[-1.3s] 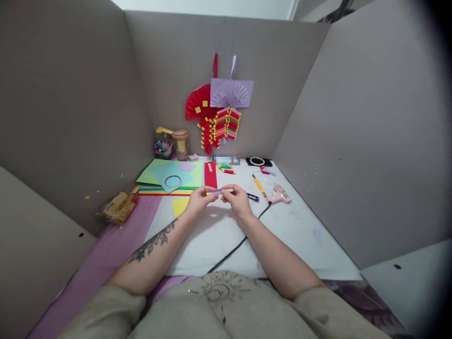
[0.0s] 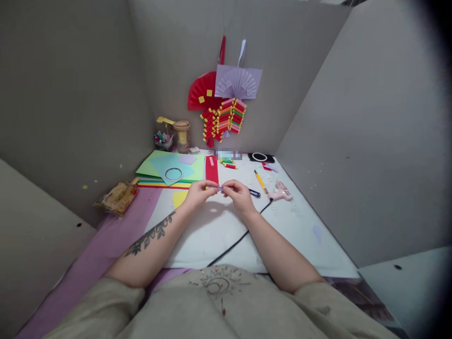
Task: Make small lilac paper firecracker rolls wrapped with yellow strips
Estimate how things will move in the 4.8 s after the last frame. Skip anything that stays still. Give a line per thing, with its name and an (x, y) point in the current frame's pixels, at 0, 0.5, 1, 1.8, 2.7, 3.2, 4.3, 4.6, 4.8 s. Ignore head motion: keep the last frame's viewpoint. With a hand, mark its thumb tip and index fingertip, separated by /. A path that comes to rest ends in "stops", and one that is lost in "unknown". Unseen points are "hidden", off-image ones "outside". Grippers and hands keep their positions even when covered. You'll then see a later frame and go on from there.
lilac paper roll with yellow ends: (219, 189) (218, 185) (219, 186) (218, 187) (216, 188) (220, 189) (211, 186) (202, 177) (203, 174)
short orange stick: hidden hidden hidden hidden hidden hidden (212, 195) (213, 192) (228, 189)
left hand: (217, 190)/(218, 187) (216, 188)/(215, 185) (217, 188)/(216, 186) (216, 186)/(216, 185) (219, 191)/(218, 185) (219, 191)/(220, 189) (214, 181)/(213, 180) (202, 172)/(201, 173) (204, 175)/(203, 174)
right hand: (224, 188)/(223, 187) (225, 187)/(225, 183) (224, 187)/(225, 184) (222, 187)/(222, 183) (225, 185)/(226, 183) (222, 191)/(224, 188) (216, 192)/(218, 182) (215, 198)/(217, 188) (225, 192)/(227, 186)

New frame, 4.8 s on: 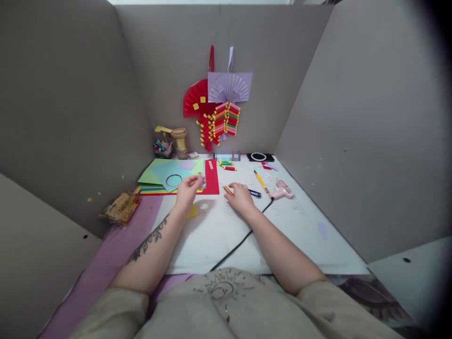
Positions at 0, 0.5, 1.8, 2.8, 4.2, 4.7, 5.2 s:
lilac paper roll with yellow ends: (201, 179) (217, 188) (217, 193) (214, 188) (219, 186) stops
left hand: (203, 180)/(201, 178) (215, 190)/(211, 179) (217, 196)/(217, 193) (211, 193)/(209, 189) (215, 188)/(211, 187) (215, 192)/(215, 191) (215, 193)/(215, 190)

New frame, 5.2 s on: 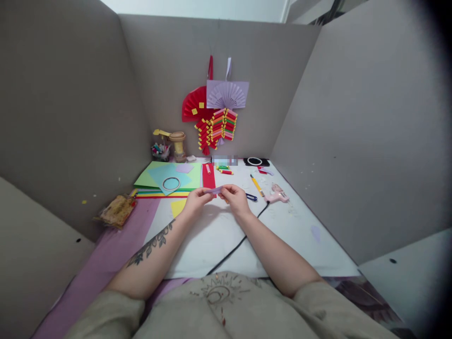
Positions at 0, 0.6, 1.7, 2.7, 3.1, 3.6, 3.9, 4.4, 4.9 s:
lilac paper roll with yellow ends: (215, 191) (213, 191) (218, 191) (217, 191) (215, 193) (219, 196) (214, 197) (210, 196) (212, 201)
right hand: (221, 189)/(221, 188) (219, 195)/(217, 195) (223, 189)/(227, 185) (220, 192)/(222, 185) (221, 193)/(219, 191) (222, 191)/(223, 188) (219, 196)/(220, 192) (213, 201)/(212, 199) (215, 211)/(209, 189)

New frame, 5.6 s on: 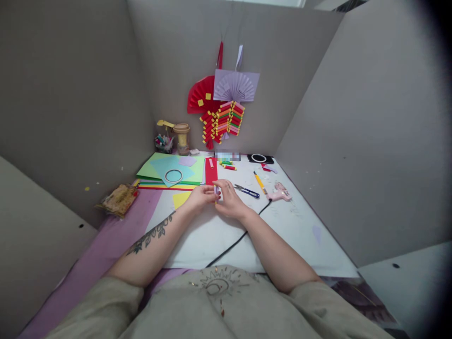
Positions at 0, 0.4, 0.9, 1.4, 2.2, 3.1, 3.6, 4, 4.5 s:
pink hot glue gun: (282, 192) (282, 192) (282, 192) (282, 192) (282, 192) (280, 188) (309, 162) (279, 164) (237, 187)
left hand: (220, 198)/(220, 193) (221, 199)/(222, 192) (221, 199)/(221, 192) (219, 192)/(216, 193) (219, 194)/(219, 191) (216, 190)/(216, 188) (217, 190)/(218, 187) (216, 188)/(216, 185) (213, 186)/(214, 181)
right hand: (220, 202)/(213, 185) (220, 202)/(215, 183) (220, 202)/(215, 183) (219, 204)/(213, 183) (218, 204)/(212, 184) (268, 188)/(273, 192) (291, 173)/(304, 175) (271, 175)/(268, 176) (228, 197)/(227, 193)

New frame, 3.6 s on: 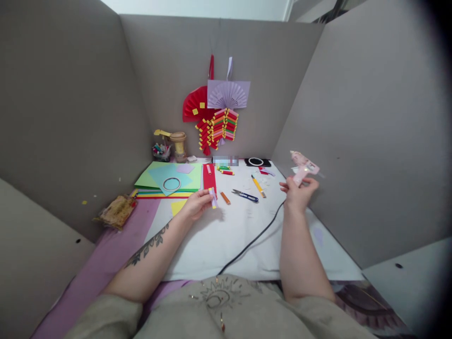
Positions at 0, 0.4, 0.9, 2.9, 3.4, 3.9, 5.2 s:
lilac paper roll with yellow ends: (213, 198) (211, 196) (210, 195) (207, 192) stops
pink hot glue gun: (304, 165) (274, 168) (234, 193) (232, 195) hidden hidden (232, 196)
left hand: (215, 197)/(216, 194) (213, 195)/(214, 191) (211, 193)/(211, 188) (207, 195)/(210, 190) stops
right hand: (288, 176)/(300, 177) (267, 179)/(264, 180) (226, 204)/(225, 200) (225, 207)/(218, 195) unknown

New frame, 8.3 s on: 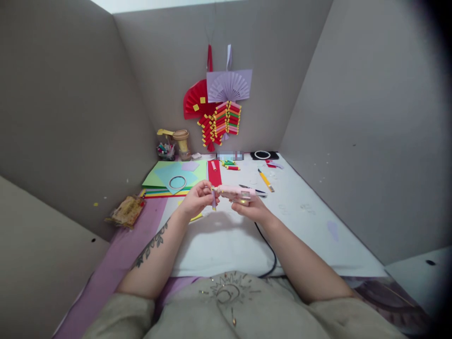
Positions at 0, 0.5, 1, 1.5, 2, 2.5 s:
lilac paper roll with yellow ends: (213, 199) (209, 187) (220, 191) stops
pink hot glue gun: (237, 193) (245, 185) (237, 186) (240, 184) (236, 185) (235, 185)
left hand: (215, 198)/(211, 189) (210, 185)/(204, 179) (221, 192)/(215, 188) (223, 193)/(219, 190) (221, 192)/(217, 188) (219, 191)/(215, 187)
right hand: (231, 207)/(227, 195) (236, 195)/(236, 192) (225, 194)/(227, 192) (227, 194)/(230, 196) (225, 196)/(226, 195) (224, 196)/(225, 194)

